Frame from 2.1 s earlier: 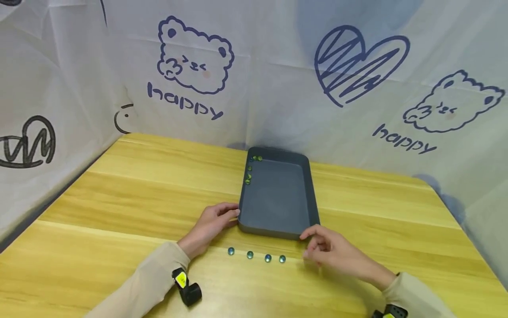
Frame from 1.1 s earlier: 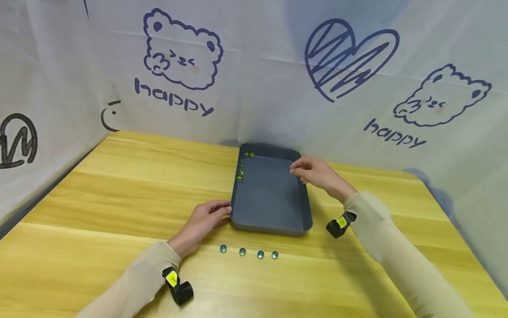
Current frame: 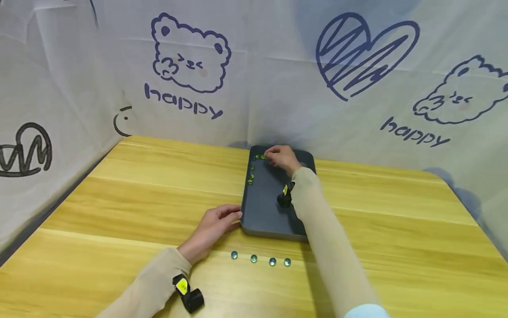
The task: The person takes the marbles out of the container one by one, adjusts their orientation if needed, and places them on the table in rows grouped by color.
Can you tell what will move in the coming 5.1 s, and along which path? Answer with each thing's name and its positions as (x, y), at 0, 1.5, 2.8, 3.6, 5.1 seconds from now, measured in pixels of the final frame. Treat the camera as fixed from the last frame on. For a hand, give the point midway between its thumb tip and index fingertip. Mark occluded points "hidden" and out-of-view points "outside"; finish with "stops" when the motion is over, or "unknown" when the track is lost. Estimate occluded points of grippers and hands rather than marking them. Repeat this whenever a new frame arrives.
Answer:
blue glass marble: (253, 163) (254, 162) (263, 155) (271, 142) (285, 179)
right hand: (263, 155) (252, 161) (259, 153) (266, 142) (280, 179)

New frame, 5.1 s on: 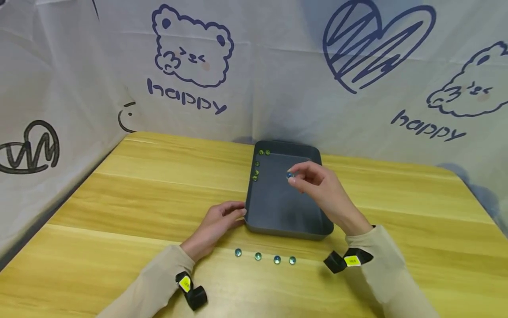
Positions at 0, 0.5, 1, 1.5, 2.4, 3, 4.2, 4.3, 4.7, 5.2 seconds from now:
blue glass marble: (290, 176) (295, 187) (301, 202) (308, 228) (312, 253) (308, 261) stops
right hand: (285, 176) (290, 188) (295, 202) (303, 225) (308, 247) (305, 255) (302, 258) stops

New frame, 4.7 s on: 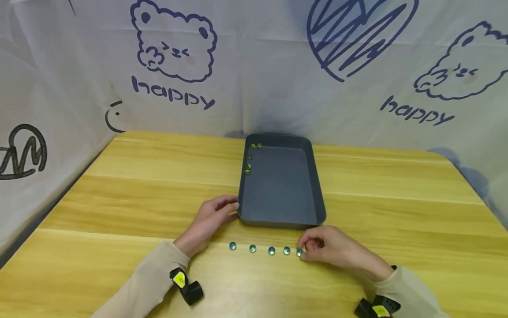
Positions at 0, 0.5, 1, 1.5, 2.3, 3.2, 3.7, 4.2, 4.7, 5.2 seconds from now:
right hand: (294, 249) (296, 250) (296, 249) (296, 249) (296, 246) (305, 216) (292, 189) (274, 155) (254, 152) (249, 160)

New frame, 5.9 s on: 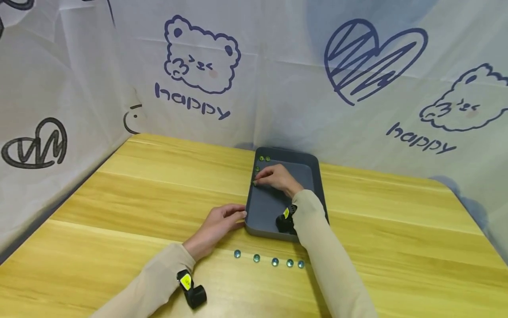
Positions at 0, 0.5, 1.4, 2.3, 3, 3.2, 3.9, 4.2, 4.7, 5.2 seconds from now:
yellow glass marble: (255, 184) (255, 183) (255, 185) (257, 181) (261, 167) (262, 162) (270, 174) (272, 177) (283, 182) (271, 195)
right hand: (253, 180) (252, 183) (252, 186) (254, 182) (258, 168) (259, 164) (266, 174) (268, 176) (278, 180) (265, 193)

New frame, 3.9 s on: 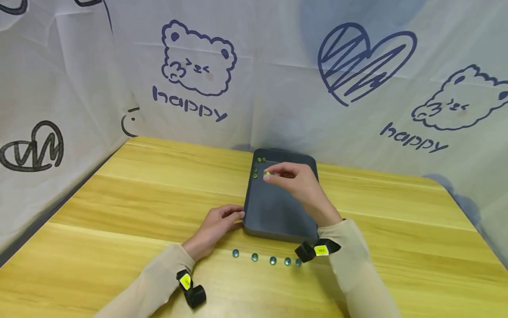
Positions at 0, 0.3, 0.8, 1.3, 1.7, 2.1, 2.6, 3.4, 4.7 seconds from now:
yellow glass marble: (267, 174) (269, 177) (280, 181) (268, 194) (252, 214) (248, 235) (235, 273) stops
right hand: (263, 174) (265, 176) (275, 180) (262, 193) (249, 211) (244, 231) (232, 266) stops

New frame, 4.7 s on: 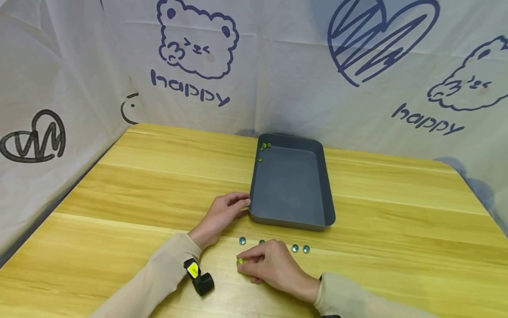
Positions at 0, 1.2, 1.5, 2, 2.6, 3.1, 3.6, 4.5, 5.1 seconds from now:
right hand: (235, 258) (236, 259) (236, 260) (234, 260) (234, 259) (237, 258) (262, 220) (287, 164) (278, 143)

